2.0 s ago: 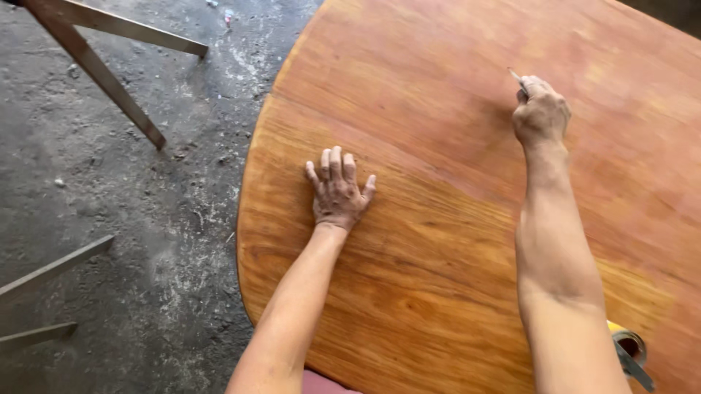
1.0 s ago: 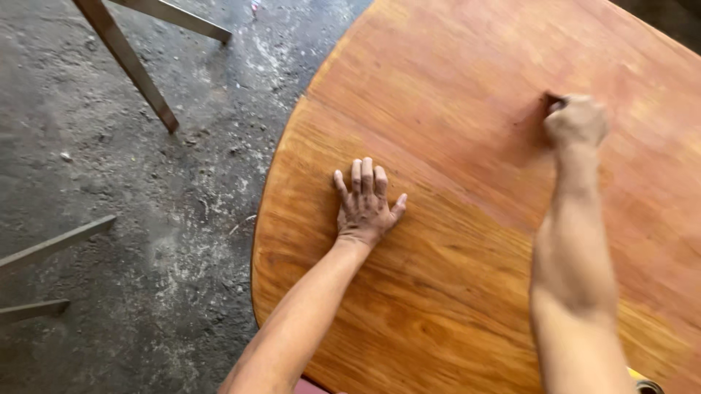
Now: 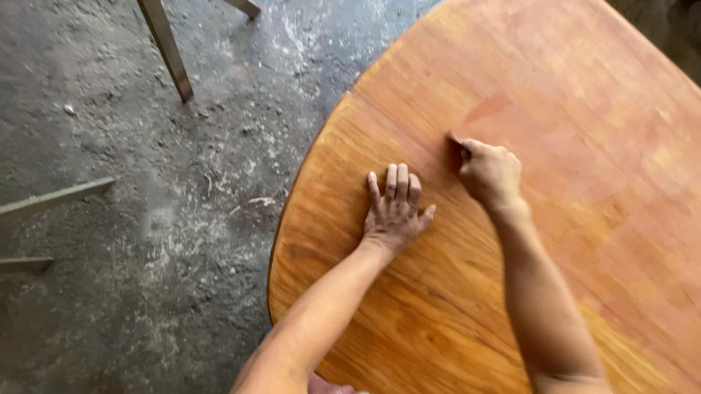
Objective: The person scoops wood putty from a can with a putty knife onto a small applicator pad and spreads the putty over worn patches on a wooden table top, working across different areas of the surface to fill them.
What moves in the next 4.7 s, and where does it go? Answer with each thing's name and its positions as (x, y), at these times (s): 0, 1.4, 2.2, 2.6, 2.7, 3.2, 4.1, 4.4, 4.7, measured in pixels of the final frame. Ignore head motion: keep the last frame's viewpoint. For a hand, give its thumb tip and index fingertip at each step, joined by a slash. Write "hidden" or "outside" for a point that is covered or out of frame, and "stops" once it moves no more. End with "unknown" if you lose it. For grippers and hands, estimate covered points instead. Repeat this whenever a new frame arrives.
flat dark metal applicator pad: (458, 142) (367, 130) outside outside outside outside outside outside outside
left hand: (432, 208)/(413, 174) (427, 201)/(409, 167) (399, 251)/(399, 216) (405, 330)/(398, 290) (401, 344)/(395, 303) (403, 366)/(410, 319) outside/(411, 365) outside/(407, 365) outside/(435, 357)
right hand: (488, 133)/(481, 128) (378, 131)/(378, 130) outside outside outside outside outside outside outside

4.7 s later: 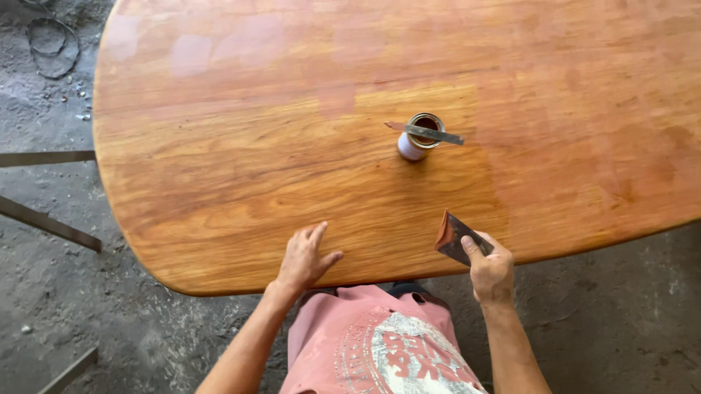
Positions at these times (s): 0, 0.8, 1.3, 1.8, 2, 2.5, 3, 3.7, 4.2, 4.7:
flat dark metal applicator pad: (460, 240) (500, 216) (490, 201) (347, 256) (303, 255) (259, 237) (286, 224) (299, 213) (313, 194) (347, 178)
narrow metal putty knife: (425, 132) (412, 149) (352, 193) (335, 186) (335, 186) (361, 185) (374, 184) (384, 193) (390, 192) (379, 192)
left hand: (344, 257)/(329, 222) (403, 159)/(401, 131) (346, 186)/(349, 168) (345, 265)/(336, 248) (291, 263)/(292, 260) (251, 247)/(255, 243) (278, 232)/(283, 222) (292, 221)/(296, 215) (306, 202)/(310, 197) (335, 186)/(341, 182)
right hand: (466, 238)/(463, 232) (508, 213)/(502, 201) (504, 203)/(508, 197) (351, 257)/(345, 249) (340, 232)/(339, 218) (381, 200)/(380, 187) (393, 180)/(396, 182) (397, 192)/(403, 193) (406, 199)/(407, 195) (395, 205)/(392, 192)

